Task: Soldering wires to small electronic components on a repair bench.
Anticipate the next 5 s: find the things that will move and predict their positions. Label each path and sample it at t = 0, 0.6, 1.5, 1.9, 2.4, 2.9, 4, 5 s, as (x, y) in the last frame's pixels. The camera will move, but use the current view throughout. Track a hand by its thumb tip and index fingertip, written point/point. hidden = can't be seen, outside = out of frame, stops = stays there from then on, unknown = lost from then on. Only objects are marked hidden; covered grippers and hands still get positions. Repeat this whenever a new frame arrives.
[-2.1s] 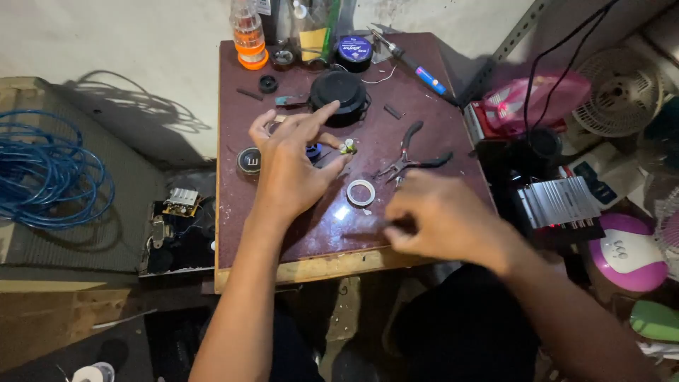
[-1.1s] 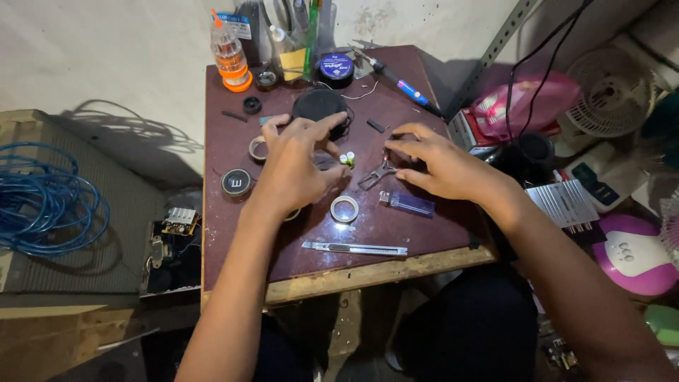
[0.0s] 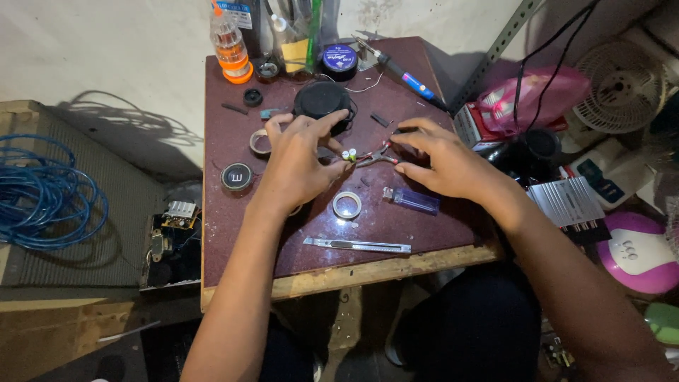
green capacitor pair with wires: (349, 155) (351, 160) (375, 213) (376, 155) (362, 157) (359, 156) (350, 148) (357, 151)
black-handled small pliers: (378, 156) (375, 156) (396, 134) (396, 134) hidden hidden (373, 157) (375, 156)
left hand: (341, 167)/(343, 114) (341, 175)/(350, 111) (368, 219)/(381, 117) (365, 173)/(351, 147) (362, 164)/(358, 153) (359, 165)/(355, 156) (342, 159)/(346, 147) (352, 161)/(352, 149)
right hand: (400, 164)/(390, 139) (397, 140)/(386, 128) (382, 212)/(341, 169) (382, 160)/(382, 123) (374, 162)/(376, 141) (383, 156)/(383, 147) (402, 170)/(397, 146) (401, 166)/(392, 147)

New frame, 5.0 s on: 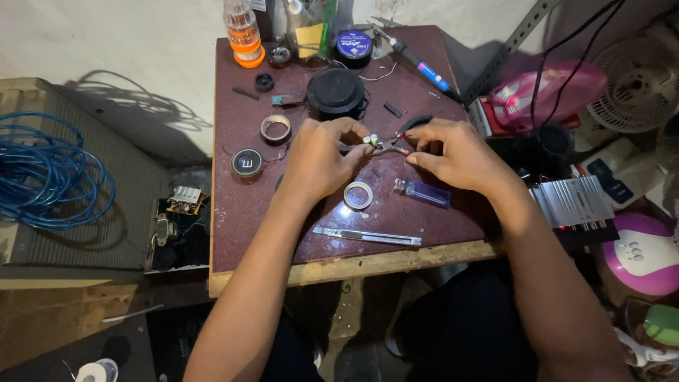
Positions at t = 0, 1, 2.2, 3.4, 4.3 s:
right hand: (414, 158)/(405, 138) (412, 163)/(407, 139) (455, 112)/(451, 102) (386, 136)/(384, 134) (387, 130)/(384, 132)

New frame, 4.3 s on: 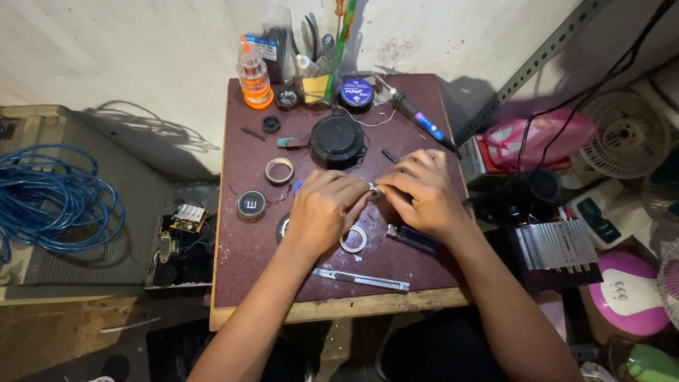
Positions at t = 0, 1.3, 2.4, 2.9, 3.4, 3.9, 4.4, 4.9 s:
left hand: (366, 197)/(369, 189) (367, 195)/(368, 184) (365, 196)/(369, 170) (364, 197)/(367, 171) (364, 197)/(365, 171) (351, 200)/(362, 160) (433, 232)/(428, 201) (466, 242)/(464, 237)
right hand: (382, 185)/(379, 186) (382, 190)/(378, 183) (385, 184)/(381, 188) (384, 185)/(379, 187) (385, 183)/(380, 186) (403, 170)/(397, 164) (427, 194)/(414, 147) (393, 183)/(396, 180)

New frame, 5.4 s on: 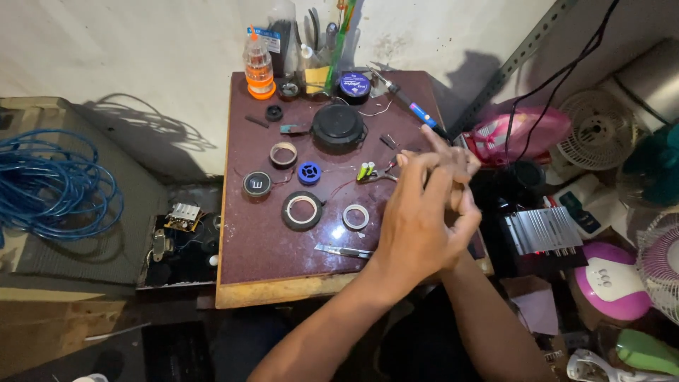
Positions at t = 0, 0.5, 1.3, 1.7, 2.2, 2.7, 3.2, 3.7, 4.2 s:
blue and black soldering iron: (408, 103) (408, 103) (408, 103) (408, 103) (396, 90) (410, 101) (441, 81) (462, 101) (436, 111)
left hand: (462, 191)/(461, 176) (469, 198)/(477, 192) (453, 183)/(453, 184) (257, 102)/(254, 113) (236, 102)/(235, 113) (244, 102)/(241, 114) (304, 167)/(295, 156) (321, 185)/(318, 167) (310, 146)/(321, 154)
right hand: (416, 162)/(420, 142) (405, 159)/(435, 128) (425, 148)/(434, 126) (409, 129)/(406, 125) (398, 110)/(398, 109) (411, 108)/(414, 100) (436, 88)/(443, 71) (457, 110)/(461, 91) (442, 103)/(444, 97)

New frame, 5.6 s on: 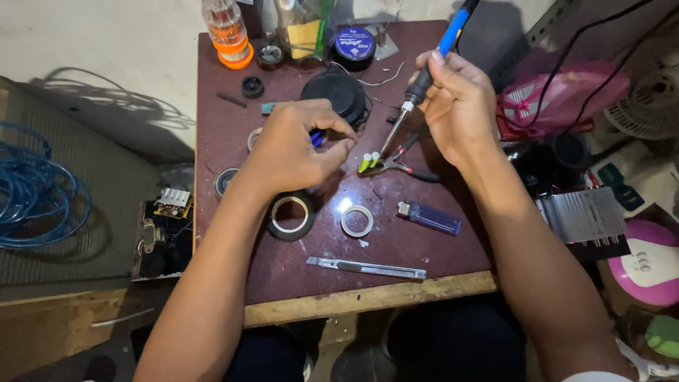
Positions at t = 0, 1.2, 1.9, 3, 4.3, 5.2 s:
blue and black soldering iron: (431, 68) (422, 72) (415, 74) (414, 72) (422, 66) (403, 61)
right hand: (432, 58)/(423, 63) (421, 61)/(411, 69) (412, 65)/(406, 70) (410, 63)/(405, 69) (421, 55)/(412, 60) (401, 48)/(393, 55)

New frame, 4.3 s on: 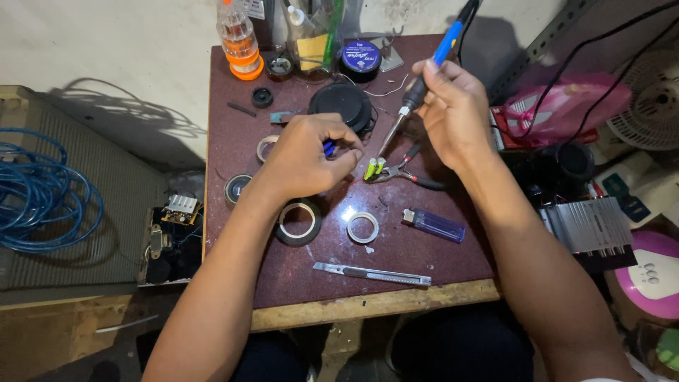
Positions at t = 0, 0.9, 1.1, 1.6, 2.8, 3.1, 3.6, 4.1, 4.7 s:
blue and black soldering iron: (426, 76) (408, 72) (406, 72) (403, 75) (402, 76) (401, 76) (407, 71) (409, 71) (426, 68)
left hand: (351, 154)/(360, 158) (350, 153)/(363, 155) (352, 153)/(363, 156) (353, 154)/(362, 155) (353, 155)/(363, 158) (352, 155)/(364, 159) (351, 152)/(363, 154) (352, 153)/(364, 155) (345, 144)/(345, 143)
right hand: (426, 66)/(417, 71) (406, 60)/(399, 66) (404, 62)/(396, 67) (399, 66)/(392, 71) (397, 68)/(392, 73) (396, 68)/(391, 72) (404, 60)/(398, 68) (406, 59)/(400, 66) (426, 55)/(413, 61)

